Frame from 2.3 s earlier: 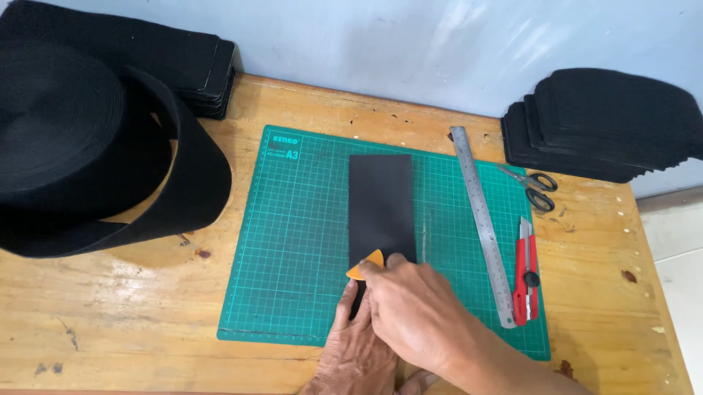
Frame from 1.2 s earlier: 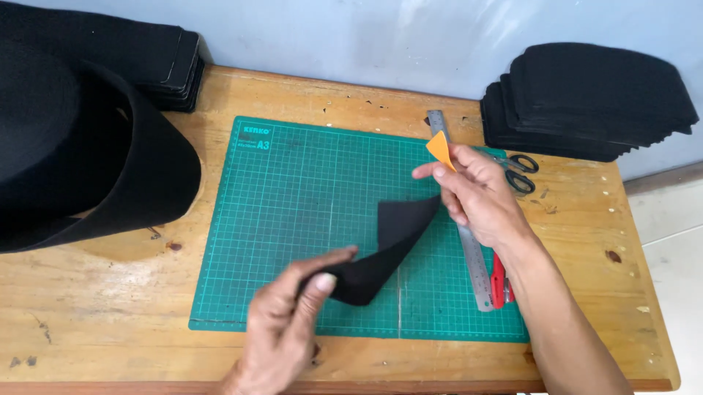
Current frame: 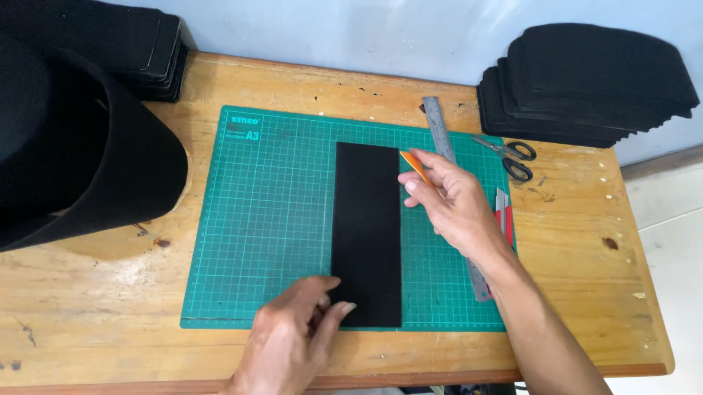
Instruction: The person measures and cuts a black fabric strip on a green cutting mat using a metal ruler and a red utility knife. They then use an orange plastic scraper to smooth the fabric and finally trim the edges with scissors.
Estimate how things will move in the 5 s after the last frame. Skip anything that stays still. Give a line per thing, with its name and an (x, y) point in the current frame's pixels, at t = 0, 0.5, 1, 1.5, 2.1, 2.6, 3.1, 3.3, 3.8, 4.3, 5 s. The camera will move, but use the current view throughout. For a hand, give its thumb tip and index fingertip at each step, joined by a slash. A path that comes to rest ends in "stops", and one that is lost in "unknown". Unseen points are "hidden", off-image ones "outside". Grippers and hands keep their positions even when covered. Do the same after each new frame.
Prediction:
black rectangular fabric strip: (367, 233) (366, 222) (366, 226) (364, 225) (364, 225) (354, 226) (355, 226) (363, 216) (366, 228) (368, 171) (343, 222)
orange plastic scraper: (420, 170) (391, 249) (381, 160) (393, 241) (377, 141) (363, 186) (359, 181) (356, 242) (330, 138) (330, 189) (386, 184)
left hand: (347, 305)/(340, 283) (399, 340)/(391, 271) (392, 338)/(388, 274) (395, 354)/(388, 270) (400, 360)/(388, 272) (394, 361)/(384, 273) (399, 363)/(386, 271) (400, 366)/(383, 274) (401, 367)/(387, 270) (397, 368)/(391, 279) (356, 307)/(341, 267)
right hand: (407, 182)/(409, 152) (402, 269)/(384, 243) (391, 164)/(384, 158) (398, 258)/(391, 235) (387, 142)/(381, 139) (369, 196)/(363, 180) (368, 190)/(358, 177) (363, 265)/(354, 236) (344, 142)/(339, 153) (339, 207)/(332, 181) (381, 198)/(368, 163)

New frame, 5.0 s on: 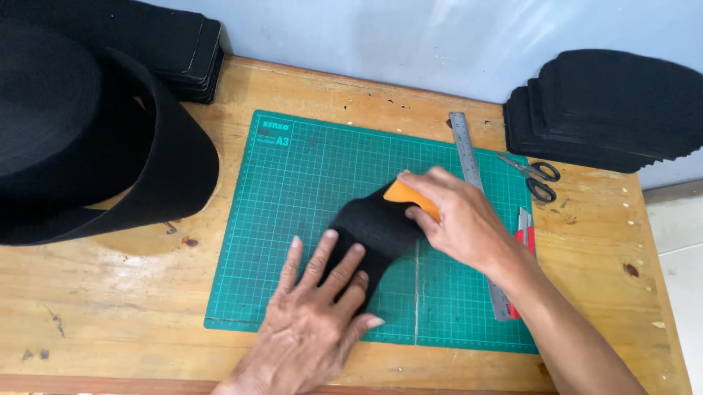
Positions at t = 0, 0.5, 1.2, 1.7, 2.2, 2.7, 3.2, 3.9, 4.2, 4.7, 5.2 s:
black rectangular fabric strip: (371, 233) (369, 231) (394, 231) (404, 231) (402, 236) (390, 230) (400, 223) (400, 221) (398, 177) (401, 231) (377, 224)
orange plastic scraper: (414, 197) (413, 173) (440, 266) (427, 253) (414, 177) (401, 198) (400, 248) (389, 254) (370, 191) (372, 146) (383, 191)
left hand: (382, 320)/(368, 278) (347, 279)/(348, 241) (392, 297)/(382, 243) (411, 333)/(417, 296) (417, 340)/(416, 298) (413, 343)/(413, 299) (419, 346)/(421, 296) (412, 346)/(416, 293) (412, 359)/(416, 292) (414, 362)/(414, 292) (419, 365)/(420, 290)
right hand: (408, 211)/(398, 176) (406, 191)/(404, 140) (428, 281)/(440, 242) (436, 274)/(426, 248) (429, 182)/(416, 175) (408, 213)/(400, 192) (409, 272)/(397, 242) (398, 280)/(386, 247) (379, 206)/(368, 187) (387, 149)/(377, 145) (391, 205)/(382, 185)

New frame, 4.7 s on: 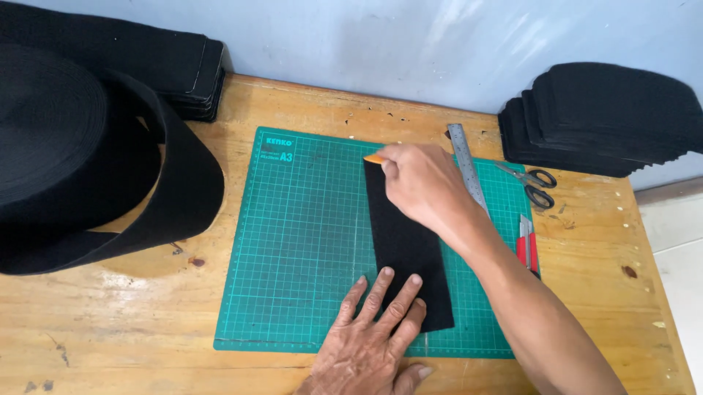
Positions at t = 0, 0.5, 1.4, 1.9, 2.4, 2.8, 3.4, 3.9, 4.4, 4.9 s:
black rectangular fabric strip: (406, 241) (383, 236) (394, 239) (407, 240) (404, 239) (407, 237) (403, 238) (410, 244) (424, 256) (399, 197)
orange plastic scraper: (376, 159) (387, 203) (405, 210) (414, 181) (419, 198) (413, 149) (418, 197) (456, 157) (567, 217) hidden
left hand: (427, 373)/(423, 302) (431, 376)/(429, 300) (431, 378)/(429, 299) (433, 375)/(430, 298) (429, 376)/(429, 299) (431, 376)/(429, 299) (430, 375)/(428, 299) (442, 377)/(431, 305) (411, 347)/(428, 311) (353, 171)/(359, 187)
right hand: (391, 162)/(379, 158) (396, 217)/(386, 197) (414, 223)/(403, 204) (431, 186)/(414, 177) (430, 210)/(416, 194) (427, 155)/(416, 151) (429, 208)/(416, 194) (461, 163)/(457, 153) (568, 225)/(572, 212) (533, 193)/(530, 181)

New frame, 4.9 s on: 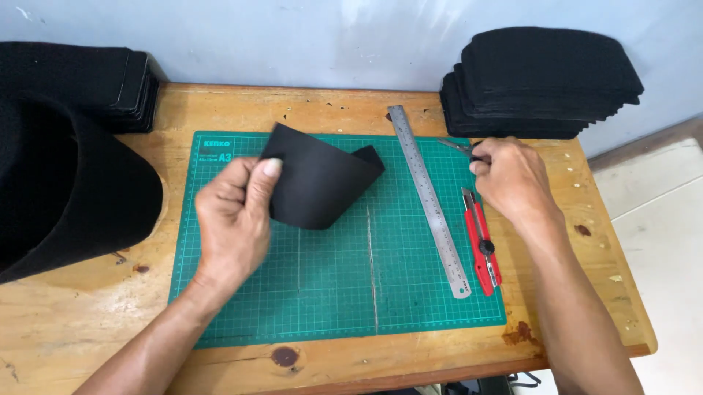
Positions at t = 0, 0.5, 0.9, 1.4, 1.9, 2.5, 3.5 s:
black rectangular fabric strip: (322, 182) (268, 143) (273, 140) (300, 179) (276, 148) (318, 151) (269, 116)
black-handled scissors: (468, 151) (477, 158) (475, 157) (472, 157) (473, 141) (389, 150) (372, 171)
left hand: (269, 162)/(281, 177) (185, 132)/(202, 149) (217, 145)/(207, 142) (265, 217)/(258, 204) (279, 181)/(251, 159) (337, 178)/(313, 200) (333, 127)/(327, 123)
right hand: (477, 164)/(474, 154) (489, 166)/(476, 155) (485, 172)/(491, 159) (482, 175)/(493, 160) (458, 160)/(464, 164) (369, 182)/(387, 168) (366, 186)/(362, 200)

